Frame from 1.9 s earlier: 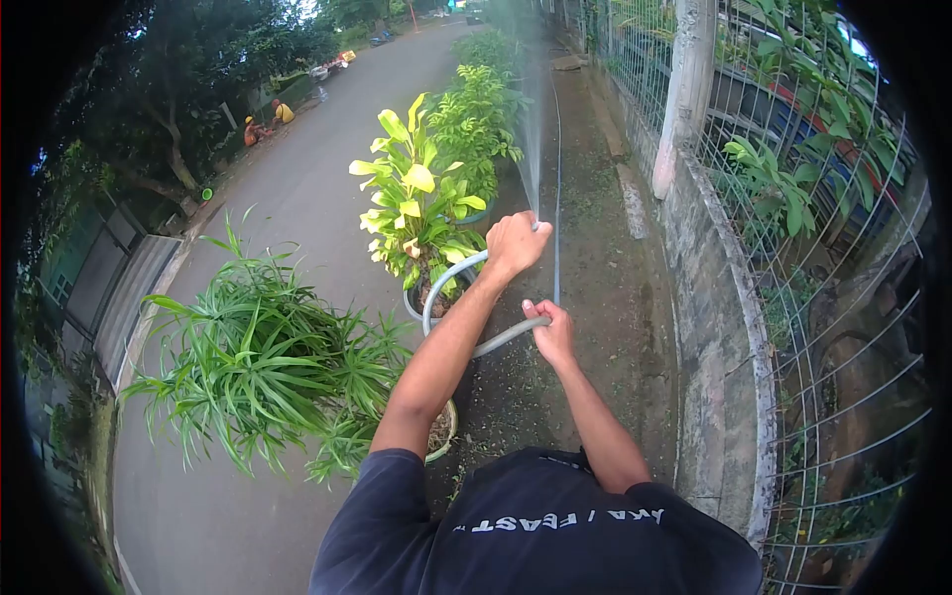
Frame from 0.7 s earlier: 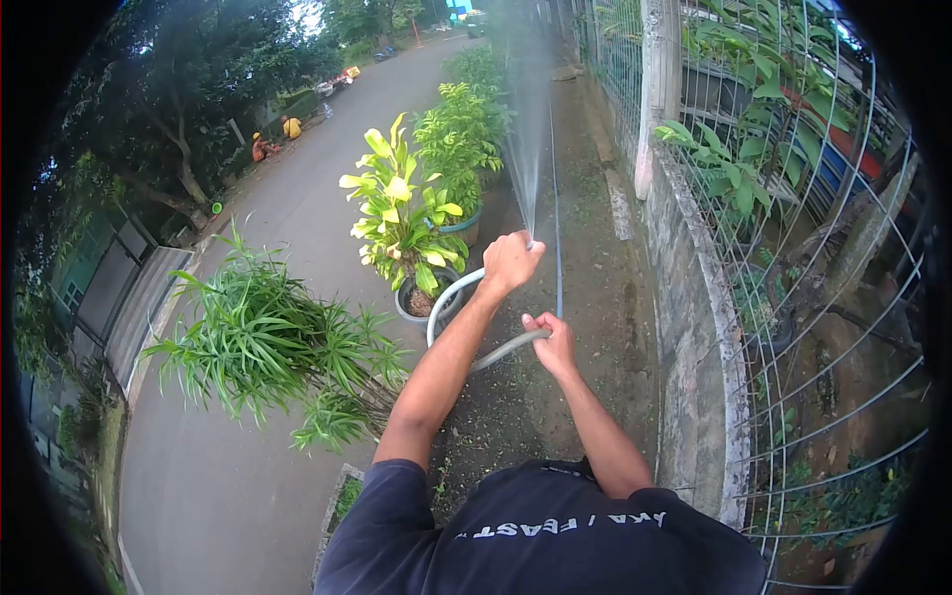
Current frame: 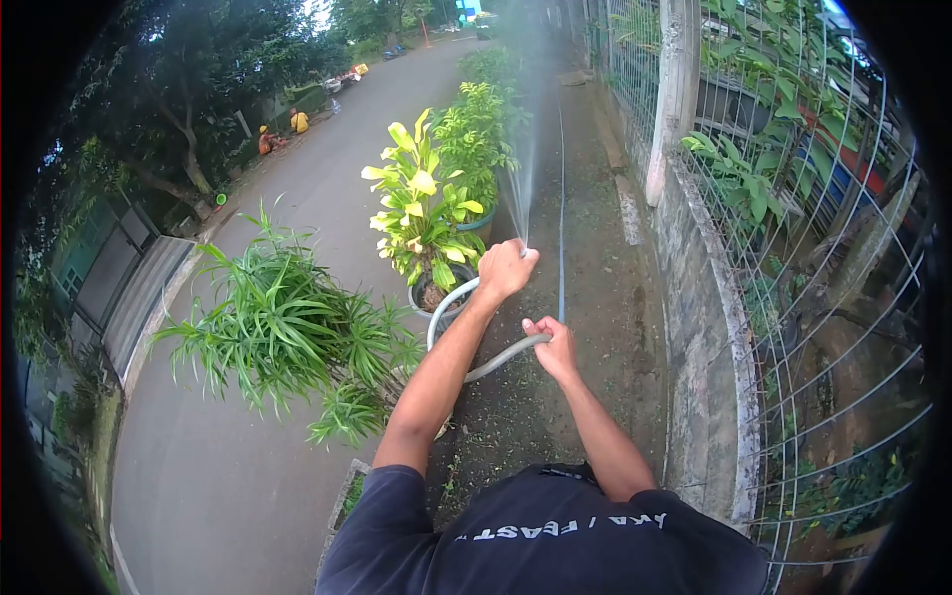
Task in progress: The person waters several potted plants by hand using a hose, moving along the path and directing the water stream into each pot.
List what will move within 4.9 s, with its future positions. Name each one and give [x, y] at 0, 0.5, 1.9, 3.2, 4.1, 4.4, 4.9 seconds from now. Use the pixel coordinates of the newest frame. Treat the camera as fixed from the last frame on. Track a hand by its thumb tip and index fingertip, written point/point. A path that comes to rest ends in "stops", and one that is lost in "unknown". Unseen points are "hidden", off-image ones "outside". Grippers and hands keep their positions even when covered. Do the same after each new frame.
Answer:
grey garden hose: [485, 369] [467, 393] [443, 447] [482, 504] [515, 520] [509, 518] [499, 530]
left hand: [531, 254]/[518, 258] [514, 274]/[503, 278] [488, 323]/[476, 323] [537, 369]/[520, 365] [581, 386]/[558, 382] [566, 382]/[544, 378] [560, 402]/[537, 397]
right hand: [525, 322]/[536, 338] [506, 348]/[520, 364] [486, 407]/[500, 421] [540, 449]/[552, 460] [581, 458]/[589, 469] [572, 457]/[581, 466] [563, 469]/[572, 478]

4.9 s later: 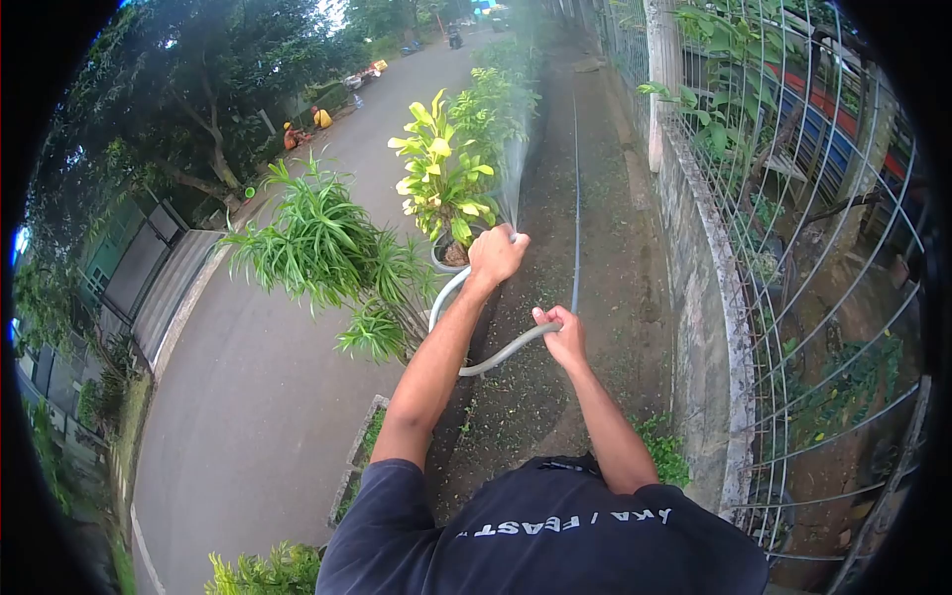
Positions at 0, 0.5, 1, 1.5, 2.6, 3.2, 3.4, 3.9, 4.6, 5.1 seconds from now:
grey garden hose: [483, 367] [465, 388] [429, 422] [407, 448] [403, 452] [413, 446] [416, 449] [426, 457] [453, 487] [456, 499]
left hand: [521, 237]/[508, 243] [504, 258]/[492, 262] [461, 295]/[451, 299] [435, 328]/[429, 327] [431, 335]/[426, 334] [437, 312]/[432, 315] [442, 313]/[435, 316] [453, 317]/[445, 319] [471, 347]/[461, 348] [478, 369]/[467, 368]
right hand: [536, 311]/[547, 327] [519, 330]/[531, 347] [481, 368]/[495, 384] [456, 400]/[471, 414] [449, 409]/[464, 424] [465, 395]/[481, 410] [471, 395]/[488, 408] [487, 399]/[502, 412] [513, 423]/[528, 435] [525, 430]/[538, 440]

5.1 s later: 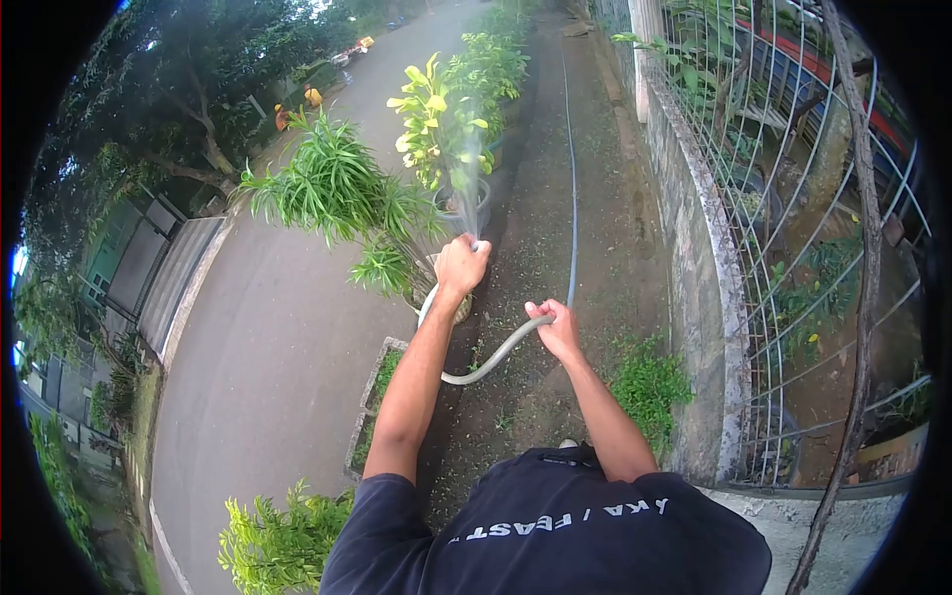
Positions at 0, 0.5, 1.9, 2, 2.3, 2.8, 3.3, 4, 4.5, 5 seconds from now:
grey garden hose: [469, 378] [432, 397] [370, 444] [366, 448] [366, 452] [364, 464] [372, 471] [383, 469] [395, 462] [401, 476]
left hand: [482, 244]/[473, 249] [436, 261]/[430, 268] unknown
right hand: [528, 305]/[541, 319] [490, 324]/[507, 337] [410, 397]/[429, 409] [409, 397]/[427, 410] [405, 403]/[424, 413] [401, 418]/[420, 430] [407, 432]/[426, 441] [428, 422]/[446, 432] [446, 427]/[464, 437] [463, 442]/[483, 450]

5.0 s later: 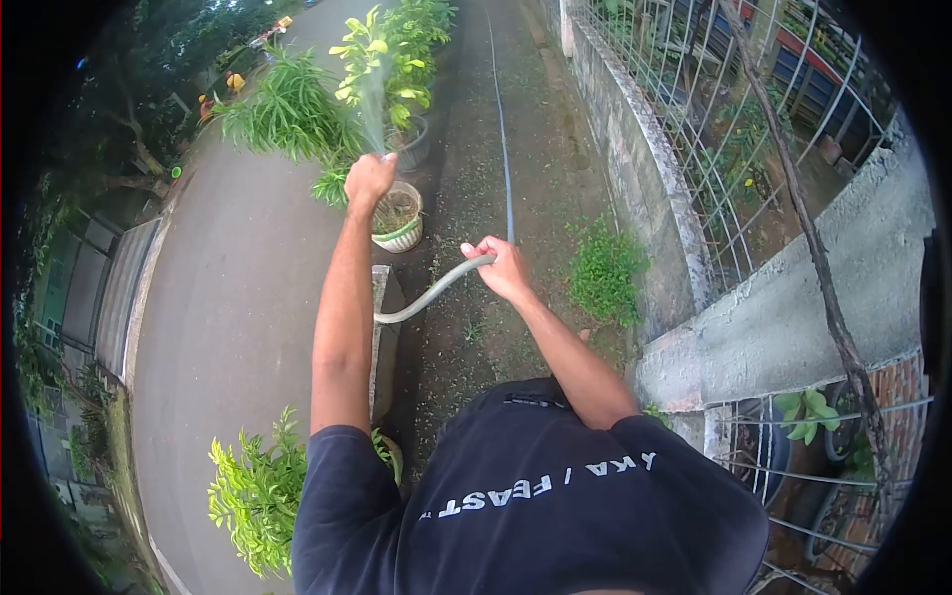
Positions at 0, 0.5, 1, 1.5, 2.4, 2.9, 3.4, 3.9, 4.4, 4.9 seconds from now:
grey garden hose: [402, 315] [410, 349] [385, 372] [348, 432] [351, 458] [349, 457] [348, 458] [342, 456] [336, 447] [332, 447]
left hand: [395, 156]/[381, 164] [378, 199]/[366, 209] [368, 213]/[355, 223] [333, 286]/[326, 287] [332, 342]/[328, 338] [327, 342]/[326, 337] [328, 343]/[326, 338] [307, 331]/[308, 330] [303, 309]/[304, 309] [295, 312]/[296, 311]
right hand: [463, 247]/[481, 261] [473, 272]/[490, 283] [447, 301]/[467, 312] [398, 381]/[420, 388] [378, 411]/[398, 418] [375, 410]/[396, 417] [373, 410]/[394, 416] stops

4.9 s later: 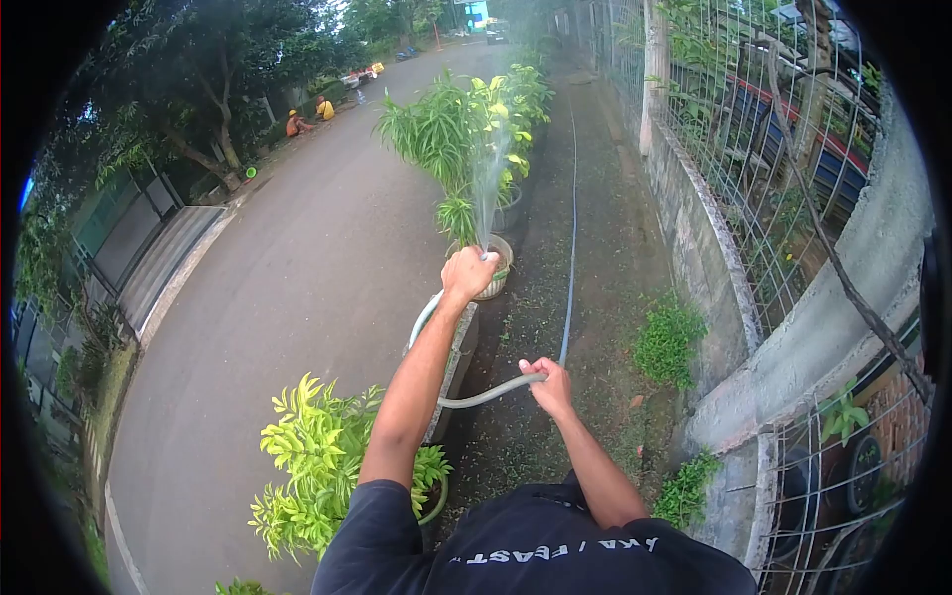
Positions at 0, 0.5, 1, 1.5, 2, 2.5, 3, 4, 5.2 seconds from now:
grey garden hose: [467, 402] [469, 402] [469, 404] [467, 407] [467, 410] [466, 414] [469, 415] [479, 428] [538, 496]
left hand: [492, 258]/[481, 263] [499, 261]/[486, 268] [498, 265]/[485, 270] [495, 267]/[483, 273] [492, 267]/[479, 275] [490, 274]/[477, 280] [493, 275]/[481, 281] [503, 281]/[490, 285] [573, 319]/[559, 341]
right hand: [521, 363]/[533, 378] [524, 360]/[535, 377] [523, 362]/[535, 378] [521, 364]/[532, 378] [522, 365]/[533, 380] [520, 367]/[532, 381] [525, 367]/[536, 382] [536, 381]/[549, 394] [614, 435]/[620, 447]

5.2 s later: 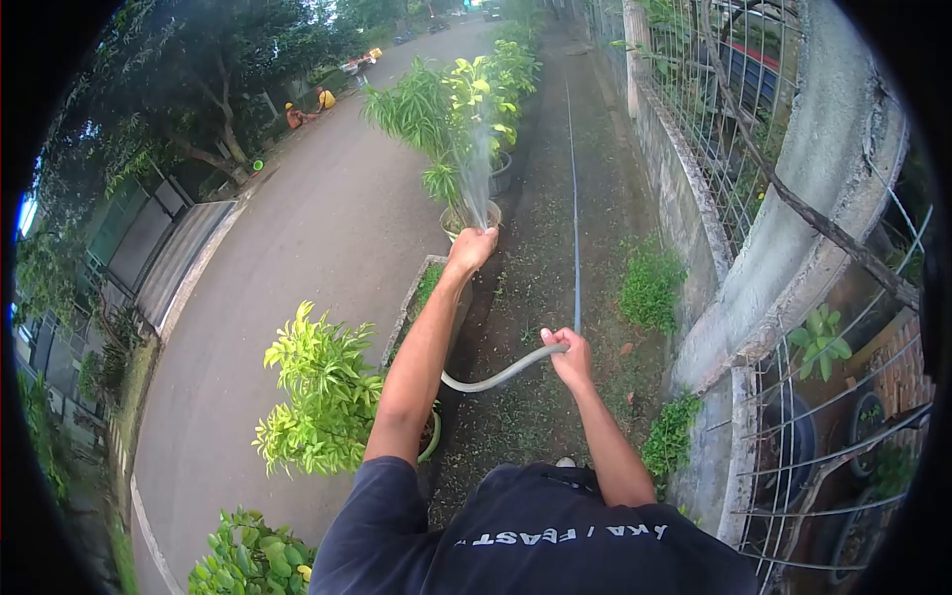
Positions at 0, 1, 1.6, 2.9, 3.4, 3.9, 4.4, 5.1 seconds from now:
grey garden hose: [476, 387] [426, 437] [409, 460] [419, 471] [427, 482] [443, 501] [431, 497] [373, 544]
left hand: [493, 229]/[488, 250] [435, 267]/[430, 278] [415, 294]/[413, 301] [425, 305]/[418, 315] [432, 312]/[418, 319] [453, 336]/[436, 340] [441, 329]/[424, 333] [351, 412]/[346, 408]
right hand: [543, 332]/[555, 348] [481, 407]/[495, 422] [462, 428]/[478, 441] [480, 431]/[493, 443] [497, 440]/[512, 450] [512, 458]/[527, 467] [496, 461]/[514, 471] [420, 523]/[439, 532]

